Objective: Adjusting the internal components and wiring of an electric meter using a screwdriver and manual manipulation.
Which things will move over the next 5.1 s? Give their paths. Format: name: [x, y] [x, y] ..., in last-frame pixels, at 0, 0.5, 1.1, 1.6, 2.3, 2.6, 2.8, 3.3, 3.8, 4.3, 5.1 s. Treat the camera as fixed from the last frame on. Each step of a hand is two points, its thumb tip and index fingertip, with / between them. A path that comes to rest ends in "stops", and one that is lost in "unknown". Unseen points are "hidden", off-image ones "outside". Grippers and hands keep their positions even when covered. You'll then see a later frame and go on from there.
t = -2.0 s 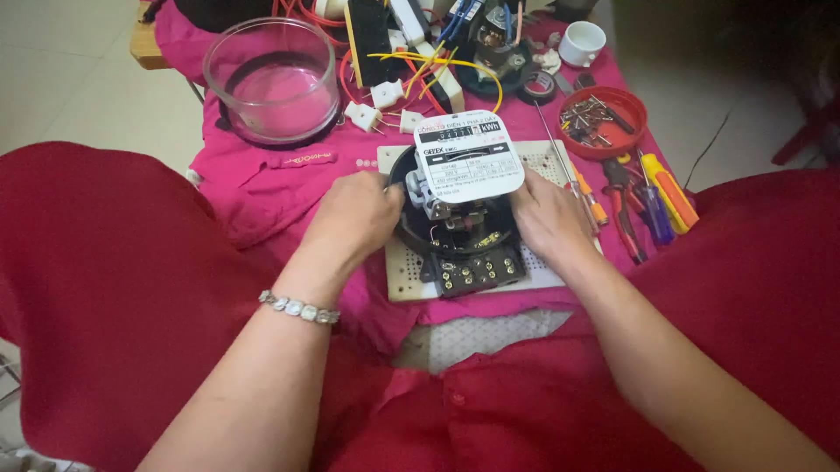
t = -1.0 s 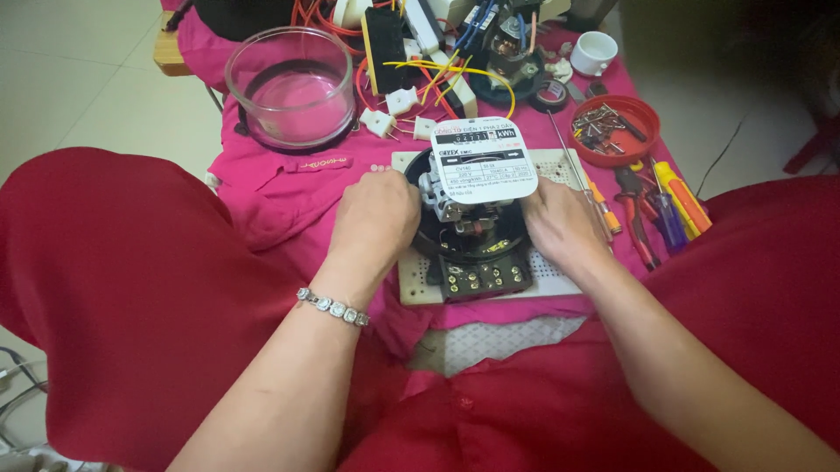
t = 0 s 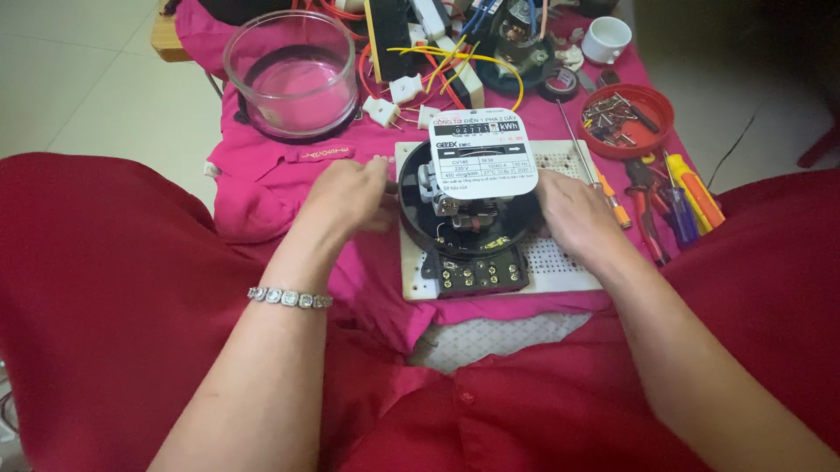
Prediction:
left hand: [394, 167]/[389, 205] [405, 197]/[400, 189] [402, 193]/[399, 211] stops
right hand: [547, 178]/[529, 210] [536, 186]/[528, 220] [530, 193]/[521, 204] [532, 196]/[523, 207] [532, 189]/[525, 206] [537, 187]/[528, 209] [537, 188]/[531, 207] [539, 193]/[532, 217] [537, 190]/[527, 206] stops

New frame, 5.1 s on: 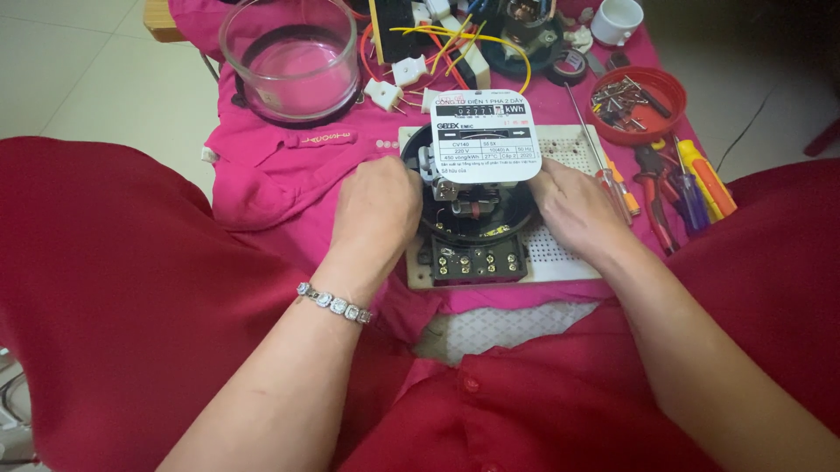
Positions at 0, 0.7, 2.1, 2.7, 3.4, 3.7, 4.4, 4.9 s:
right hand: [537, 172]/[527, 184] [541, 176]/[525, 179] [535, 179]/[525, 181] [541, 178]/[530, 186] [542, 179]/[526, 183] [542, 179]/[528, 188] [547, 170]/[526, 175] [536, 174]/[522, 163]

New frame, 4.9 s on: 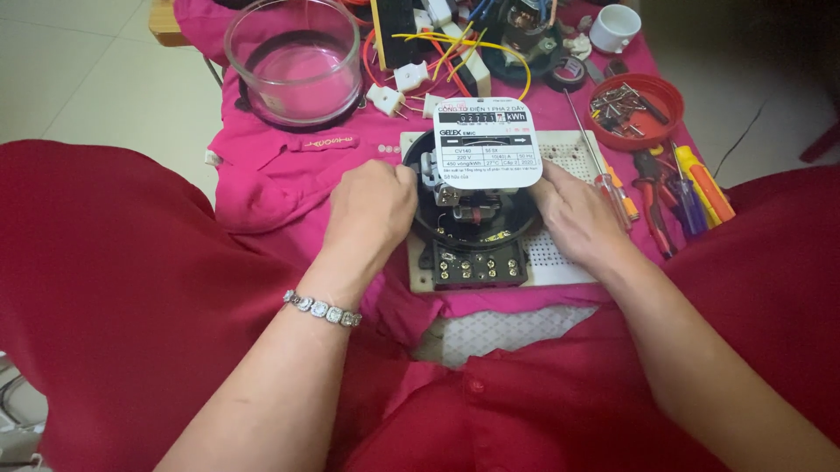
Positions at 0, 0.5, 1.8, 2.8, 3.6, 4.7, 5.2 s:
red dish of screws: [635, 111] [635, 111] [598, 106] [569, 158] stops
left hand: [399, 169]/[396, 200] [398, 157]/[399, 179] [403, 164]/[411, 190] [403, 163]/[405, 186] [401, 161]/[405, 183] [404, 163]/[412, 189] [403, 164]/[412, 186]
right hand: [536, 178]/[522, 167] [540, 173]/[532, 165] [586, 155]/[595, 143] [620, 182]/[631, 171] [630, 164]/[602, 150] [590, 157]/[551, 146] [591, 157]/[553, 150]

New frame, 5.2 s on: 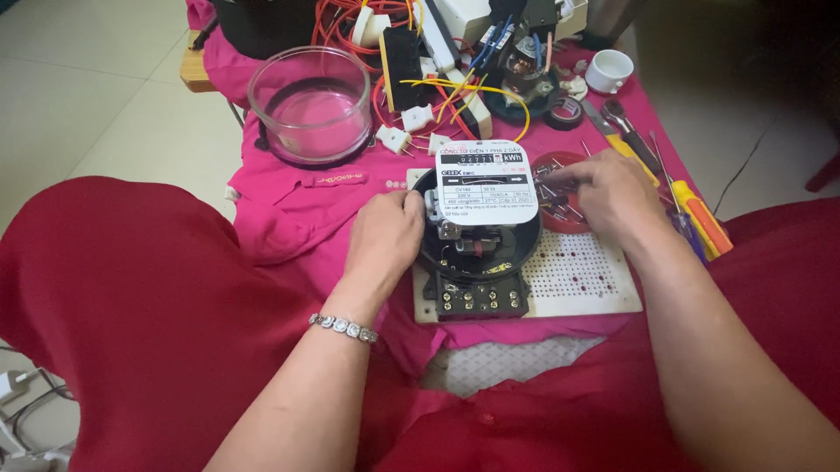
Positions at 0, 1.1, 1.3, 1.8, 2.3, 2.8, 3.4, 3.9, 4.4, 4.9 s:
right hand: [590, 188]/[554, 181] [595, 183]/[576, 173] [570, 180]/[563, 170] [584, 178]/[555, 171] [604, 190]/[563, 185] [592, 193]/[555, 182] [584, 196]/[545, 188] [593, 182]/[559, 167] [639, 197]/[581, 199] [598, 206]/[572, 197]

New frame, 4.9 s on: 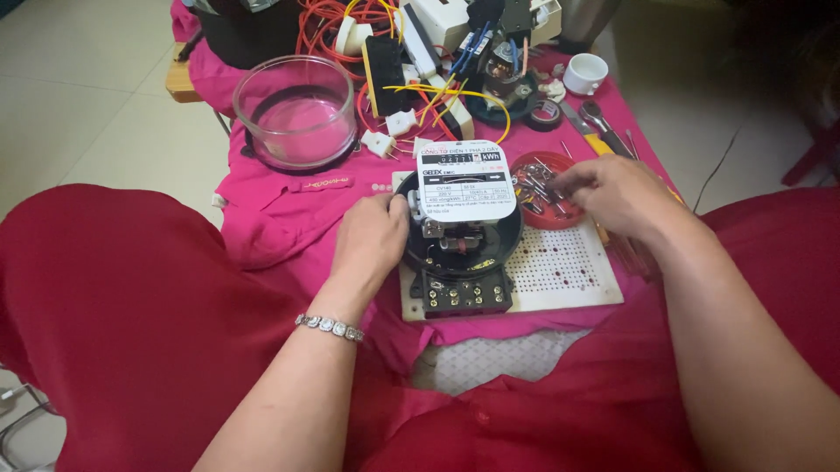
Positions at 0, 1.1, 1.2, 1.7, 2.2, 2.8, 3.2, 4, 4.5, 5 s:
small metal screw: hidden [544, 194] [550, 191] [564, 171] [524, 261] [514, 275] stops
right hand: [578, 202]/[553, 194] [555, 205]/[551, 197] [562, 198]/[556, 188] [578, 170]/[567, 159] [541, 271]/[530, 255] [518, 279]/[518, 267] [517, 288]/[512, 278] stops

